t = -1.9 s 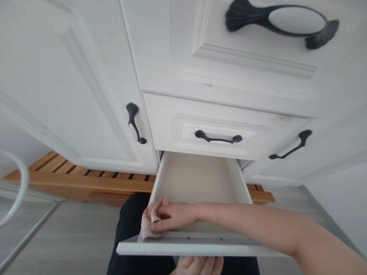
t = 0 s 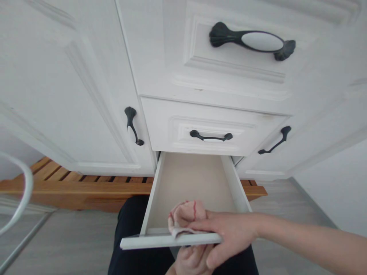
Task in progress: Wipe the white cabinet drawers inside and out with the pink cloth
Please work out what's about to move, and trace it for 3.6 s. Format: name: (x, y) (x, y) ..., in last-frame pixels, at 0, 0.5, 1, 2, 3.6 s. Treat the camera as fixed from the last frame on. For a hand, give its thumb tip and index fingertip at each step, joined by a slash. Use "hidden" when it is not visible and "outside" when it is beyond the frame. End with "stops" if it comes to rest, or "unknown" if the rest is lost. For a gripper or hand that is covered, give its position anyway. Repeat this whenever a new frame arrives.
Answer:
pink cloth: (186, 217) (265, 218) (252, 195) (233, 163) (240, 170)
white drawer with black handle: hidden (196, 235) (197, 218) (197, 166) (198, 167)
right hand: (209, 269)/(183, 241) (265, 233)/(268, 232) unknown

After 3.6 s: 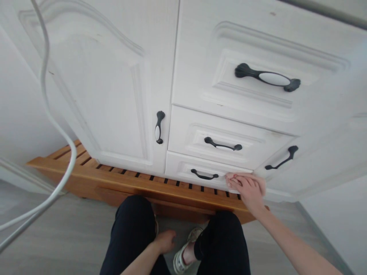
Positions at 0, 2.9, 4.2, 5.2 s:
pink cloth: (245, 182) (224, 198) (206, 248) (216, 231)
left hand: (172, 245)/(176, 241) (180, 249)/(181, 245) (201, 237)/(199, 230) (207, 242)/(204, 226)
right hand: (242, 185)/(230, 180) (222, 200)/(215, 192) (224, 251)/(209, 237) (207, 244)/(213, 218)

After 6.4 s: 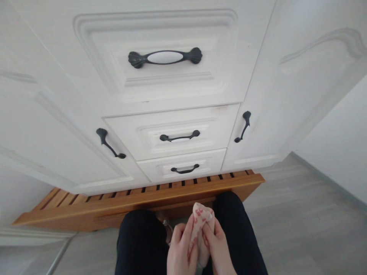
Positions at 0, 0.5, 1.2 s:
pink cloth: (201, 227) (204, 215) (211, 233)
left hand: (191, 240)/(192, 218) (201, 235)/(207, 218) (185, 146)/(186, 136)
right hand: (203, 220)/(200, 211) (206, 224)/(201, 219) (215, 225)/(208, 223)

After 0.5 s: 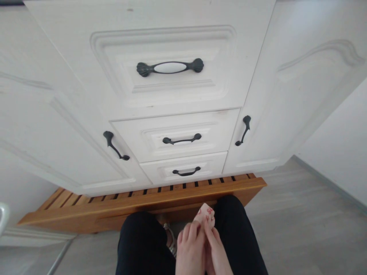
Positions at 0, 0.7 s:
pink cloth: (205, 218) (212, 236)
left hand: (202, 237)/(208, 221) (187, 149)/(189, 138)
right hand: (208, 226)/(203, 222) (217, 229)/(210, 226)

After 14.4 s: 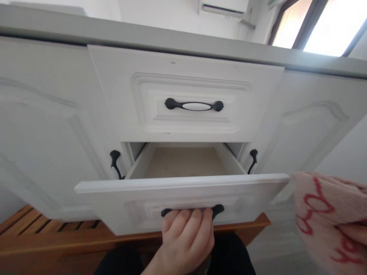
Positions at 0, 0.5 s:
white drawer with black handle: (191, 206) (191, 193)
left hand: (206, 223)/(211, 214) (206, 211)/(209, 203)

